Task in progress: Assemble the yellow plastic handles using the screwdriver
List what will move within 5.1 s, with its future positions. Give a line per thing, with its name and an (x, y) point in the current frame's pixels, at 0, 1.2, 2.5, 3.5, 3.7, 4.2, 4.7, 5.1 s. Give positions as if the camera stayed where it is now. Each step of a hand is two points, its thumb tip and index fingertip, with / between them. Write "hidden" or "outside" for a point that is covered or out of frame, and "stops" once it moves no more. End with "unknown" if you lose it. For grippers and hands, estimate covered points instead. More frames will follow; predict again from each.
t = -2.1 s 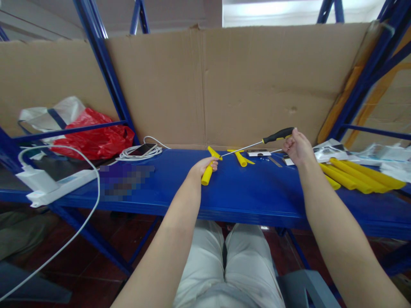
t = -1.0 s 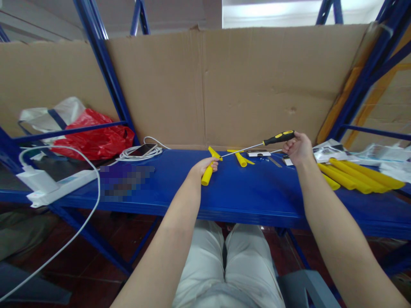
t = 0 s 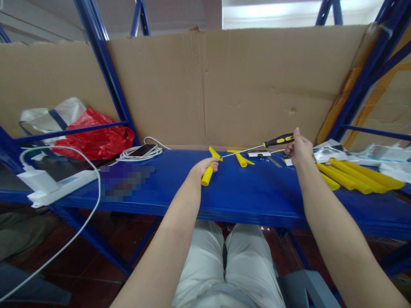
black and yellow screwdriver: (265, 145) (266, 146) (267, 147) (266, 150) (266, 151) (265, 150) (268, 148) (264, 153)
right hand: (295, 125)/(296, 138) (289, 128)/(292, 140) (291, 131)/(294, 141) (289, 139)/(289, 144) (289, 141)/(289, 147) (289, 142)/(289, 147) (295, 139)/(294, 142) (288, 139)/(287, 144)

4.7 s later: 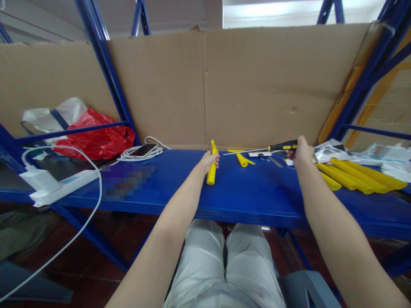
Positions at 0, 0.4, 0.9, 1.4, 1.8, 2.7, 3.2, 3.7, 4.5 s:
black and yellow screwdriver: (268, 148) (265, 153) (243, 159) (235, 169) stops
yellow plastic scraper handle: (213, 165) (212, 164) (212, 164) (213, 164) (213, 164) (238, 166) (237, 166) (238, 167) (237, 163)
left hand: (219, 157)/(217, 153) (217, 156)/(215, 152) (216, 155)/(215, 153) (216, 156)/(216, 154) (216, 156)/(216, 154) (235, 171)/(243, 163) (236, 171)/(244, 163) (236, 172)/(245, 166) (235, 167)/(242, 158)
right hand: (296, 138)/(295, 142) (289, 139)/(288, 143) (259, 150)/(261, 157) (252, 171)/(257, 170) (251, 167)/(257, 168) (269, 162)/(266, 159) (263, 161)/(262, 159) (264, 161)/(260, 160) (263, 166)/(261, 167)

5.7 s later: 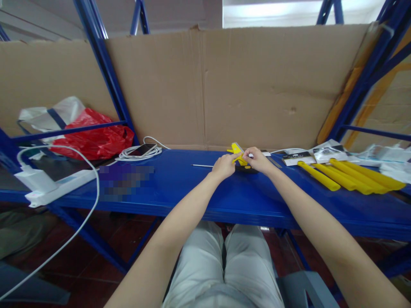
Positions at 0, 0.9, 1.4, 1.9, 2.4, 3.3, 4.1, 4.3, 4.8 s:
thin metal blade: (249, 156) (242, 148) (242, 147) (246, 149) hidden hidden hidden hidden hidden
right hand: (243, 156)/(245, 158) (243, 157)/(245, 152) (243, 156)/(242, 150) (248, 152)/(248, 148) (249, 153)/(248, 147) (246, 151)/(244, 147) (271, 164)/(268, 158) (270, 165)/(267, 159) (268, 162)/(267, 160)

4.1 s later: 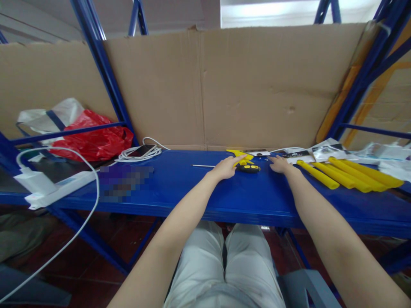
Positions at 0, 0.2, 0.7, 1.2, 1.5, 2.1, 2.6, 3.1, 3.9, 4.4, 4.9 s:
left hand: (234, 166)/(244, 155) (234, 167)/(244, 155) (234, 167)/(244, 156) (234, 167)/(245, 156) (235, 167)/(245, 156) (235, 167)/(245, 156) (235, 168)/(245, 156) (235, 167)/(245, 156) (243, 166)/(241, 149) stops
right hand: (270, 163)/(268, 157) (270, 164)/(267, 158) (267, 161)/(266, 159) (265, 162)/(265, 159) (264, 162)/(262, 160) (260, 162)/(261, 163) (260, 163)/(260, 162) (262, 165)/(259, 163) (263, 164)/(259, 164) (246, 153)/(251, 151) (245, 152)/(249, 151)

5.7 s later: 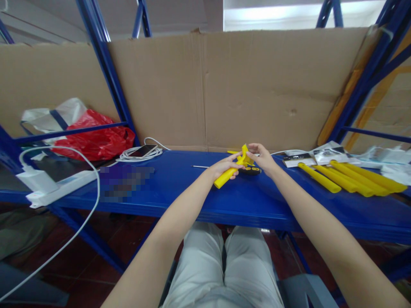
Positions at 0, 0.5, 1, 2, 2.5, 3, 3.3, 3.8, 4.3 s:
black and yellow screwdriver: (240, 170) (240, 170) (240, 170) (237, 162) (249, 154) (275, 150) (281, 145) stops
yellow plastic scraper handle: (234, 169) (234, 169) (228, 162) (223, 164) stops
left hand: (243, 167)/(243, 152) (243, 166)/(244, 150) (236, 158)/(231, 145) (229, 160)/(225, 147) (227, 158)/(222, 146) (227, 160)/(220, 149) (227, 161)/(220, 150) (228, 162)/(222, 150) (228, 162)/(224, 150)
right hand: (246, 152)/(248, 146) (246, 150)/(246, 147) (247, 152)/(248, 150) (253, 164)/(251, 159) (266, 143)/(268, 148) (300, 135)/(301, 140) (313, 137)/(310, 138) (309, 138)/(306, 139) (310, 139)/(308, 139)

